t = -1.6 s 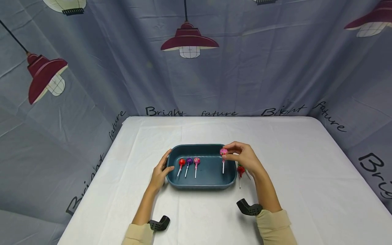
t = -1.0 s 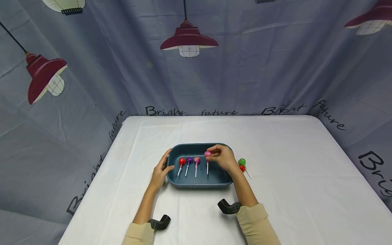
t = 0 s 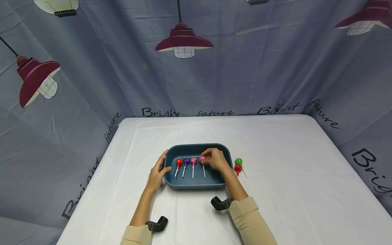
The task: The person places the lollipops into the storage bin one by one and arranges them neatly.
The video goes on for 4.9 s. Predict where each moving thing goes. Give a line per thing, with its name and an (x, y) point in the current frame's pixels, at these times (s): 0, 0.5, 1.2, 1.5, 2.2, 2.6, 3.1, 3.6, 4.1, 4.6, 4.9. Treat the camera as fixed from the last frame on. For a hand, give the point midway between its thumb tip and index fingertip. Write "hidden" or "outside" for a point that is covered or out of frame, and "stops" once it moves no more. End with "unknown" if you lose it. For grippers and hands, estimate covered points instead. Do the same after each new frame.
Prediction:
right hand: (206, 159) (205, 160) (205, 161) (205, 161) (205, 159) (211, 152) (235, 143) (245, 149) (242, 159) (244, 160) (248, 159)

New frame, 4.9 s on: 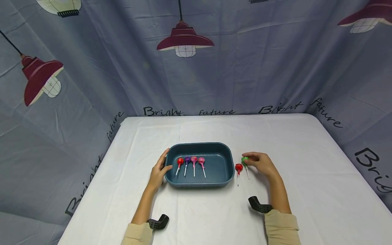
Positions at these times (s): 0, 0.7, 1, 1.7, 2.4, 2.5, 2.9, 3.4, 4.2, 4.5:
green lollipop: (245, 163) (242, 145) (226, 142) (208, 156) (208, 161) stops
right hand: (249, 158) (247, 140) (231, 137) (211, 152) (211, 156) (211, 157) (211, 158) (211, 158) (217, 153) (235, 148)

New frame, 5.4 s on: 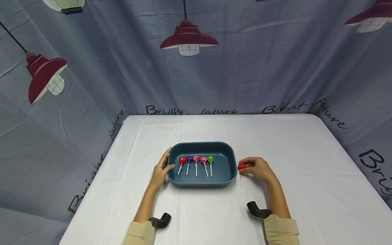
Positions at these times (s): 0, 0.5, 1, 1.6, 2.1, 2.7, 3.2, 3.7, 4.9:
red lollipop: (241, 169) (244, 168) (242, 152) (218, 152) (214, 158) (216, 161) stops
right hand: (245, 167) (247, 165) (246, 149) (222, 148) (217, 153) (221, 157) stops

